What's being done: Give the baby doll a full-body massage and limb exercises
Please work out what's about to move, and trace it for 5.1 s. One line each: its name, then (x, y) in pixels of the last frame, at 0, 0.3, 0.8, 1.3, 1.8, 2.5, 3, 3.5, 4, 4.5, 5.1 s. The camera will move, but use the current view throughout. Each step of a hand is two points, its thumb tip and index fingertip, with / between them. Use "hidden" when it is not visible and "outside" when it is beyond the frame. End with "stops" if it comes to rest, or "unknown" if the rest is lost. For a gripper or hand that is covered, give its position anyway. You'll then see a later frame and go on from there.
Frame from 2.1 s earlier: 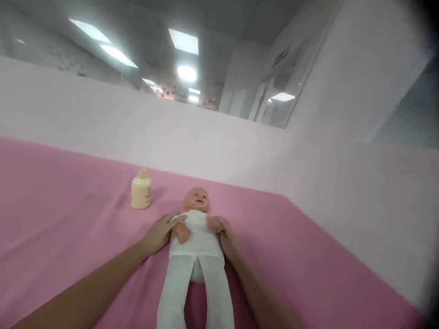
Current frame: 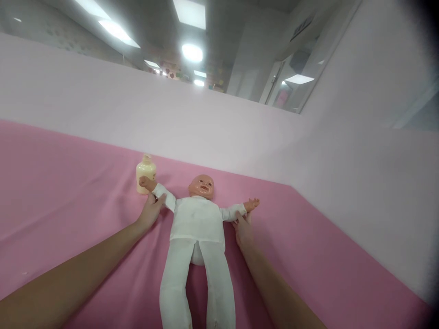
left hand: (165, 193)/(162, 186) (175, 207)/(181, 194) (173, 202)/(171, 189) unknown

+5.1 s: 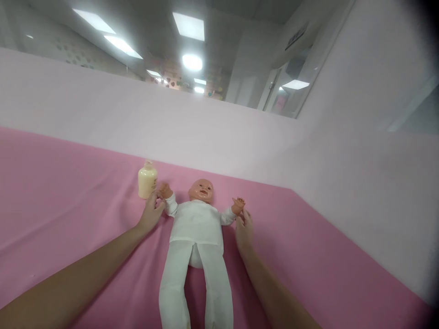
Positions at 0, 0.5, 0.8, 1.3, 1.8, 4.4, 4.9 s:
left hand: (164, 200)/(163, 199) (175, 209)/(175, 209) (177, 210)/(176, 211) (179, 208)/(177, 210) (179, 210)/(176, 212) (172, 202)/(173, 191) (178, 206)/(182, 199)
right hand: (238, 215)/(239, 203) (224, 219)/(218, 207) stops

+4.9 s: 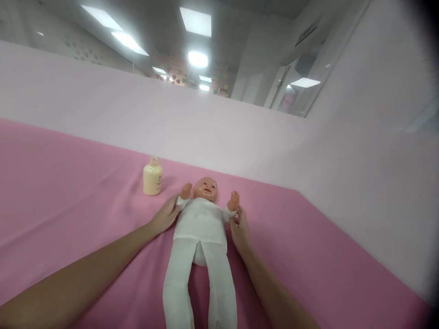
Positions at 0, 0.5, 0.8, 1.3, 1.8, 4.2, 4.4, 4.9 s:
left hand: (182, 204)/(186, 197) (162, 191)/(159, 187) (180, 201)/(182, 191) (177, 199)/(178, 191) (170, 195)/(165, 184) (174, 199)/(171, 192) (179, 202)/(179, 197) (177, 202)/(170, 185)

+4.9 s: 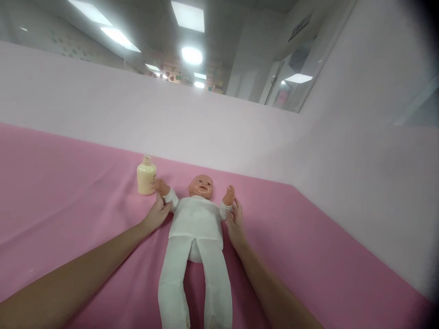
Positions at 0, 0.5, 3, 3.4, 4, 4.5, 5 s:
left hand: (173, 200)/(165, 184) (168, 195)/(150, 180) (172, 202)/(174, 194) (176, 204)/(175, 194) (175, 205)/(172, 193) (174, 204)/(172, 196) (174, 203)/(177, 194)
right hand: (228, 208)/(234, 196) (234, 208)/(247, 199) (226, 211)/(224, 213) (223, 212)/(223, 208) (226, 216)/(228, 211) (225, 212)/(226, 207) (226, 211)/(226, 202)

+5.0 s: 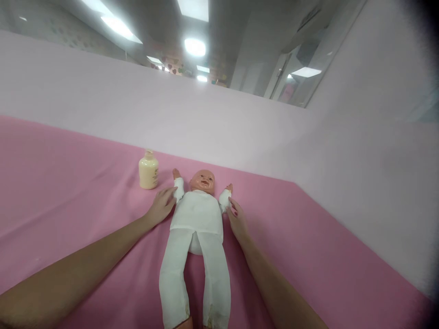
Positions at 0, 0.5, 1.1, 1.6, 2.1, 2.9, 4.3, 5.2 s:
left hand: (176, 198)/(178, 189) (177, 199)/(176, 189) (179, 199)/(176, 185) (176, 204)/(170, 204) unknown
right hand: (227, 206)/(228, 197) (225, 208)/(228, 199) (226, 209)/(230, 196) (225, 212)/(228, 215) (229, 207)/(232, 199) (227, 207)/(226, 199) (224, 210)/(230, 215) (225, 206)/(226, 202)

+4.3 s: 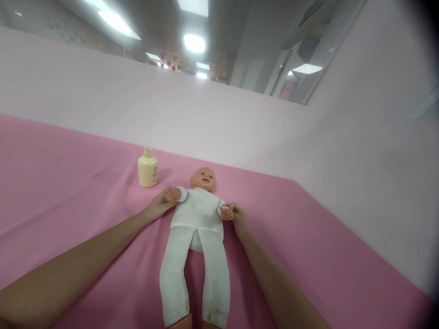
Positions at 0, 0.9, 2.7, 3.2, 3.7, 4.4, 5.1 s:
left hand: (179, 198)/(179, 192) (175, 192)/(176, 192) (180, 198)/(179, 185) (178, 197)/(173, 200) (178, 194)/(181, 197) (177, 191)/(170, 180) (181, 196)/(183, 190)
right hand: (224, 208)/(230, 212) (226, 204)/(226, 199) (225, 210)/(231, 208) (221, 196)/(218, 195) (222, 208)/(224, 201) unknown

